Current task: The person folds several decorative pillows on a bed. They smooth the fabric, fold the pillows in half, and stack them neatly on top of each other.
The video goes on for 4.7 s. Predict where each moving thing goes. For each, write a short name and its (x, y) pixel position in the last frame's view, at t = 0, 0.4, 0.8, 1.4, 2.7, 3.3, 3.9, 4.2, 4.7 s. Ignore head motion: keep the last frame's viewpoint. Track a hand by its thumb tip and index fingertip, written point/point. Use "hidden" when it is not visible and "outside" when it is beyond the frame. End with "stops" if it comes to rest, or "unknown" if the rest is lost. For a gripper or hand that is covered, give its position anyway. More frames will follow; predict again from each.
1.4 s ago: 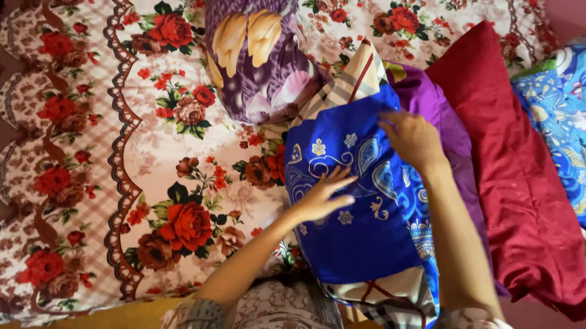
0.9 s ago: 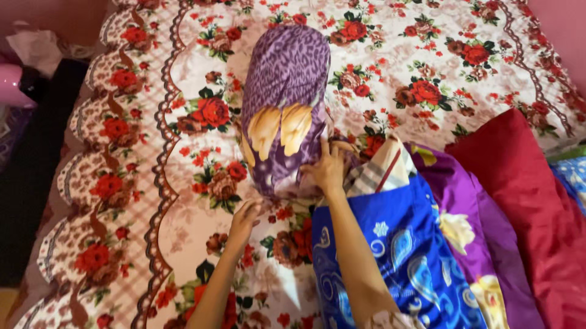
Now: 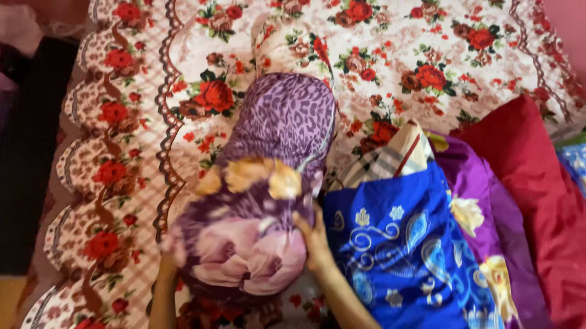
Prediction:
purple floral bolster pillow: (259, 187) (253, 210) (232, 201) (226, 207) (166, 264) (177, 276) (183, 277) stops
left hand: (176, 228)/(180, 229) (152, 253)/(151, 245) (181, 263)/(155, 248) (215, 261)/(180, 233) (196, 252)/(183, 228) (159, 255)/(134, 239) (154, 237)/(131, 223) (157, 236)/(133, 219) (145, 250)/(117, 247)
right hand: (299, 215)/(304, 204) (283, 276)/(270, 277) (307, 208)/(307, 195) (293, 156)/(312, 125) (256, 221)/(267, 198) (240, 227)/(249, 209) (251, 214)/(258, 195) (266, 213)/(270, 193) (266, 212)/(283, 208)

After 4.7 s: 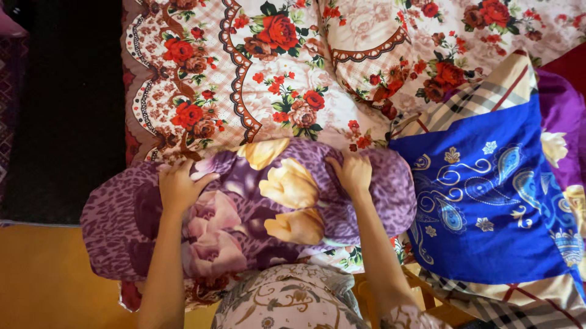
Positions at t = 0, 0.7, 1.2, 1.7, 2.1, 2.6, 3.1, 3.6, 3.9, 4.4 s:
purple floral bolster pillow: (249, 206) (264, 172) (263, 175) (262, 178) (262, 178) (256, 195) (257, 202) (251, 203) (249, 200) (247, 227)
left hand: (218, 175)/(193, 169) (208, 186)/(188, 154) (282, 176)/(266, 144) (276, 176)/(268, 145) (224, 149)/(209, 126) (267, 190)/(255, 165) (280, 193)/(267, 168) (240, 161)/(223, 139) (234, 159)/(215, 139) (223, 192)/(206, 188)
right hand: (329, 158)/(345, 157) (372, 189)/(393, 163) (341, 167)/(362, 140) (315, 174)/(324, 153) (276, 177)/(280, 152) (354, 188)/(364, 169) (305, 186)/(312, 167) (335, 161)/(343, 143) (326, 166)/(337, 149) (333, 197)/(352, 197)

